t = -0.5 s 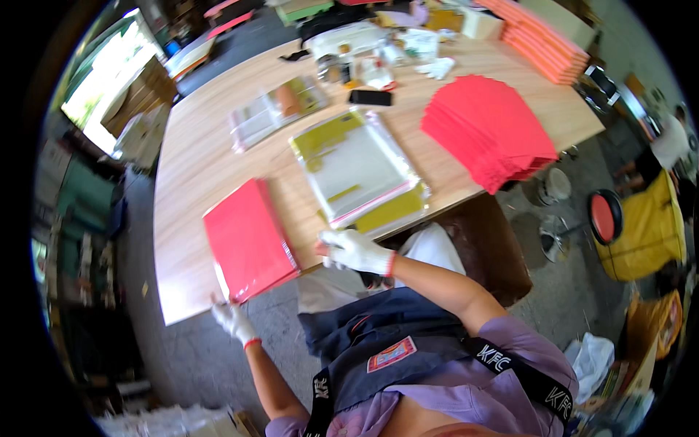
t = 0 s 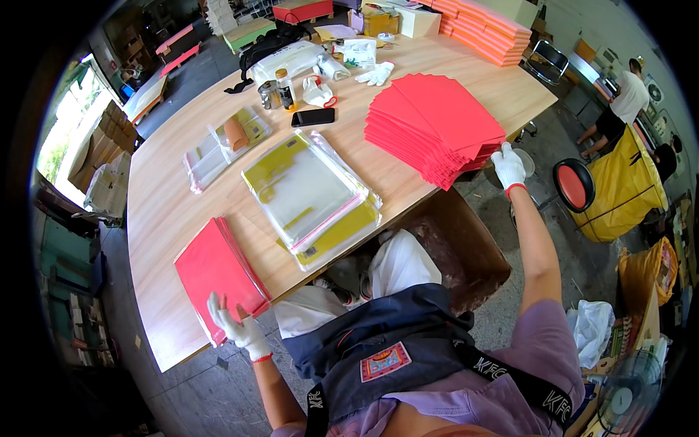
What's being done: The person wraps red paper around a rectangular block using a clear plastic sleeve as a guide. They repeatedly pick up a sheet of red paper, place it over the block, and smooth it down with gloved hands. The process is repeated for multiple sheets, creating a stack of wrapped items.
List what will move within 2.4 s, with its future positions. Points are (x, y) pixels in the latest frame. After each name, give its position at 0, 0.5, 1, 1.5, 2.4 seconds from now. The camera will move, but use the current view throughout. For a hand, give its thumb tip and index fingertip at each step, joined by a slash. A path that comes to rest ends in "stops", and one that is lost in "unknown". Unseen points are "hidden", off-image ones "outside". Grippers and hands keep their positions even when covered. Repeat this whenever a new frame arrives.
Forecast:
red paper sheet: (454, 111) (450, 96) (377, 247) (373, 231) (318, 210)
clear plastic sleeve: (301, 188) (301, 188) (298, 187) (293, 186) (310, 203)
left hand: (233, 308)/(220, 297) (303, 237)/(298, 230) (286, 234)/(287, 227) (285, 228)/(293, 221) (354, 267)/(357, 261)
right hand: (495, 151)/(500, 149) (487, 117)/(486, 117) (438, 233)/(427, 232) (431, 241)/(424, 235) (367, 245)/(357, 244)

